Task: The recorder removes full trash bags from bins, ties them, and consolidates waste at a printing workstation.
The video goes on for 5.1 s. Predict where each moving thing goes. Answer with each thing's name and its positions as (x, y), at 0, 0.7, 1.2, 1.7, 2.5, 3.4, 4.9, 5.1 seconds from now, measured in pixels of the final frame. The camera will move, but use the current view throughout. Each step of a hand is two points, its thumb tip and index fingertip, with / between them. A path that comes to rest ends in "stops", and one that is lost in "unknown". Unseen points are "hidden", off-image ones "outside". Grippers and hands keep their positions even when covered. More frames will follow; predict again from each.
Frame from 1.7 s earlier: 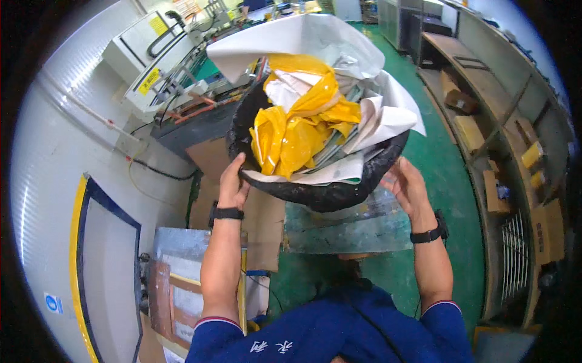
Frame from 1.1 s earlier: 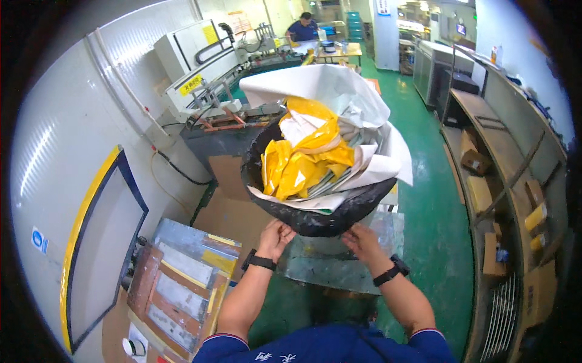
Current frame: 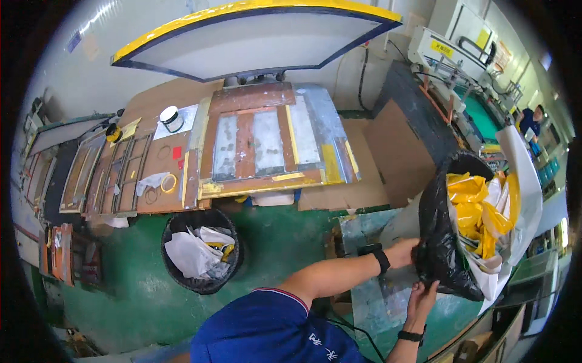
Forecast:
full black trash bag: (466, 229) (467, 228) (467, 226) (468, 228) (464, 233) (470, 236) (458, 235) (446, 228)
left hand: (424, 242)/(432, 243) (425, 242)/(426, 239) (416, 257)/(423, 244) (415, 249)/(416, 248) (415, 244)/(420, 243) (423, 230)/(426, 230) (430, 149)/(429, 153) (406, 153)/(402, 160)
right hand: (435, 282)/(432, 274) (424, 284)/(430, 277) (417, 291)/(426, 279) (415, 280)/(421, 274) (430, 285)/(427, 288) (456, 304)/(446, 307) (411, 284)/(405, 284) (438, 310)/(433, 302)

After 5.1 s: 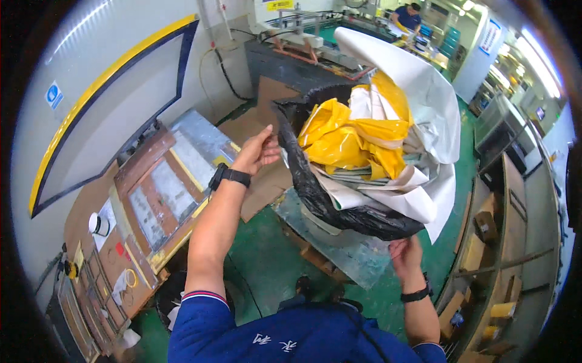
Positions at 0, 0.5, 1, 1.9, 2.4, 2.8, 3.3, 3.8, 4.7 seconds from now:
full black trash bag: (356, 163) (366, 159) (368, 159) (378, 149) (376, 143) (381, 145) (381, 149) (386, 152) (442, 150)
left hand: (274, 128)/(278, 136) (286, 130)/(288, 137) (288, 129)/(297, 128) (293, 119)/(294, 129) (302, 125)/(305, 126) (295, 121)/(300, 125) (284, 94)/(291, 101) (293, 89)/(294, 84) (437, 153)/(432, 137)
right hand: (409, 233)/(398, 230) (435, 216)/(428, 210) (434, 225)/(432, 217) (460, 202)/(463, 195) (447, 170)/(443, 167) (454, 174)/(448, 172) (480, 189)/(477, 180) (508, 136)/(506, 144) (475, 152)/(468, 127)

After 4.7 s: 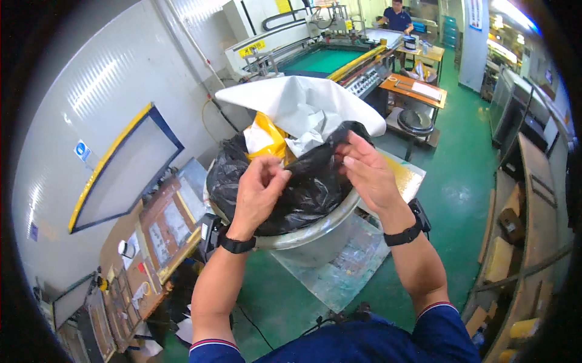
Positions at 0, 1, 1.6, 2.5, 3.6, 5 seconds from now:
full black trash bag: (286, 172) (311, 163) (312, 157) (344, 124) (326, 125) outside
large paint-stained white bin: (305, 231) (305, 231) (305, 231) (305, 231) (305, 231) (285, 188)
left hand: (289, 176)/(282, 161) (303, 187)/(302, 177) (308, 154)/(304, 153) (344, 151)/(334, 118) (320, 129)/(281, 98) unknown
right hand: (341, 159)/(336, 131) (341, 128)/(342, 143) (344, 132)/(340, 137) (366, 137)/(359, 134) (329, 99)/(314, 90) (370, 182)/(359, 170)

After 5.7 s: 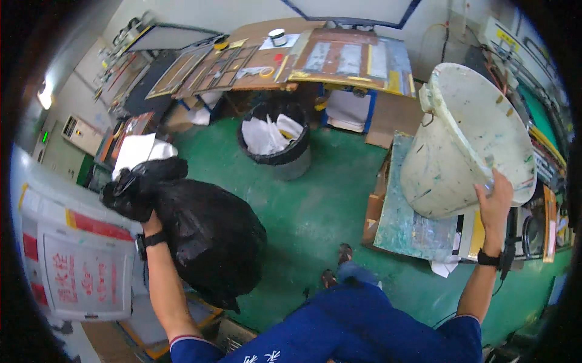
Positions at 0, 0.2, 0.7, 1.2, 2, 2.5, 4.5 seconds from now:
full black trash bag: (200, 231) (207, 216) (191, 136) (231, 112) (249, 124) (266, 146) (288, 162)
large paint-stained white bin: (464, 145) (469, 147) (450, 157) (457, 163) (467, 164) stops
gray bin with black liner: (276, 139) (276, 139) (276, 139) (276, 139) (276, 139) hidden (282, 161)
left hand: (139, 191)/(137, 182) (134, 190)/(132, 182) (136, 87)/(135, 82) (210, 102)/(210, 96) (248, 144)/(248, 135) (271, 171)/(270, 169) (272, 198)/(276, 194)
right hand: (483, 185)/(495, 171) (464, 199)/(480, 192) (433, 218)/(451, 212) (473, 191)/(489, 184) (274, 150)/(282, 135) (285, 160)/(288, 151) (336, 186)/(343, 182)

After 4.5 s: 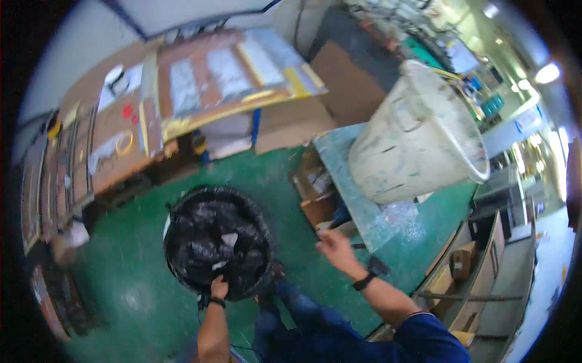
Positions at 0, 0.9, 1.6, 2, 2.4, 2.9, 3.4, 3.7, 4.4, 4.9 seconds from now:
large paint-stained white bin: (418, 141) (401, 162) outside (205, 333) (214, 299) (202, 349) outside outside outside (303, 278)
gray bin with black liner: (220, 243) (296, 217) stops
left hand: (231, 280)/(229, 272) (353, 270)/(343, 261) unknown
right hand: (325, 246)/(327, 236) (490, 161)/(491, 151) (347, 265)/(329, 255) (275, 264)/(268, 268) (279, 258)/(271, 263) (314, 331)/(297, 320) outside outside outside outside

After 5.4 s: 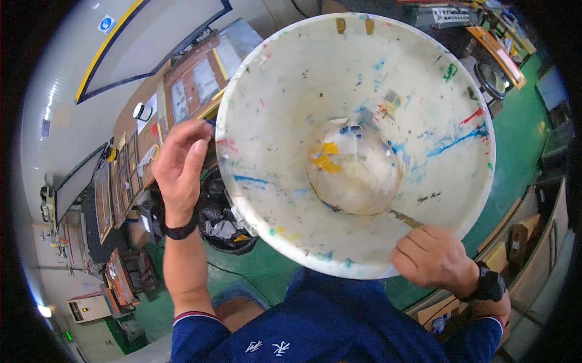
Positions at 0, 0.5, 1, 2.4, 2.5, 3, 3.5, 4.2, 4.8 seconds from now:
large paint-stained white bin: (355, 147) (385, 142) (423, 141) (405, 112) (405, 112) (404, 118) (422, 130) (404, 145) (369, 139)
paint-stained tape strip: (347, 134) (347, 134) (347, 134) (354, 123) (354, 122) (349, 123) (382, 143) (250, 85) (104, 130)
left hand: (191, 141)/(194, 120) (328, 58)/(323, 49) (318, 49)/(315, 32) (339, 138)/(341, 124) (342, 137)/(343, 124) (343, 135)/(341, 134) (369, 128)/(368, 127) (81, 65)/(90, 53) (54, 215)/(52, 211)
right hand: (409, 261)/(406, 256) (416, 266)/(423, 254) (468, 231)/(471, 209) (458, 245)/(463, 221) (460, 244)/(465, 220) (469, 242)/(466, 217) (473, 232)/(469, 206) (478, 227)/(474, 203) (487, 218)/(487, 191)

